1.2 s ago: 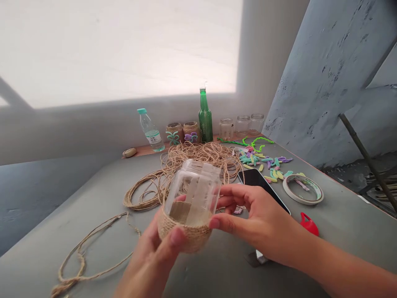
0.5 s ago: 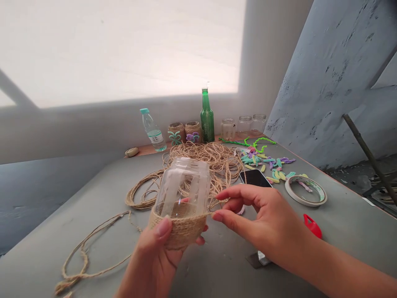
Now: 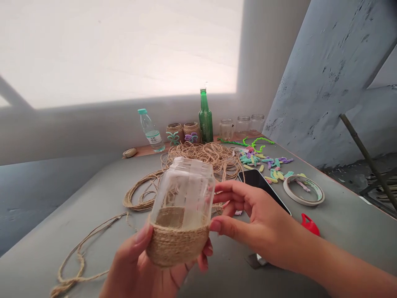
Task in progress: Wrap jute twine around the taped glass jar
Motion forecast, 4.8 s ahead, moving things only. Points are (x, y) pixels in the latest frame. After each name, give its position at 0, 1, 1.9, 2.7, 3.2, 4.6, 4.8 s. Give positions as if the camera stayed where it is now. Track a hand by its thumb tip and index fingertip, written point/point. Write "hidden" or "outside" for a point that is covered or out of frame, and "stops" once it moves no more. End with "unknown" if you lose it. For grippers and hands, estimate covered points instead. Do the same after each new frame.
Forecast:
glass jar partly wrapped in twine: (182, 212) (177, 201) (181, 206) (185, 213) (179, 207) (181, 206) (183, 212)
jute twine strand: (215, 209) (211, 210) (211, 213) (218, 214) (209, 215) (209, 210) (212, 211)
left hand: (154, 220)/(183, 206) (162, 206)/(183, 201) (177, 216)/(196, 213) (162, 210)/(198, 207) (170, 209)/(193, 208) (164, 210)/(191, 203) (158, 213)/(189, 206)
right hand: (208, 228)/(206, 196) (213, 213)/(215, 214) (209, 225)/(216, 206) (207, 238)/(208, 203) (207, 227)/(209, 212) (210, 215)/(212, 212) (205, 226)/(210, 206)

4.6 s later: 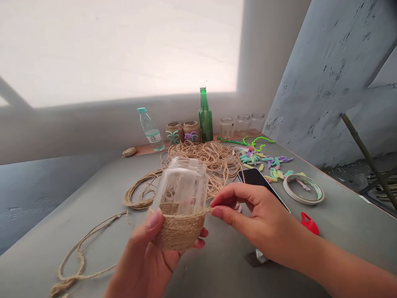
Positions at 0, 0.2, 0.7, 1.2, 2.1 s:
left hand: (163, 208)/(190, 202) (157, 212)/(188, 204) (158, 207)/(187, 201) (180, 213)/(194, 204) (164, 204)/(191, 201)
right hand: (210, 213)/(212, 211) (205, 224)/(210, 205) (206, 227)/(218, 223) (202, 226)/(208, 196) (206, 219)/(206, 193)

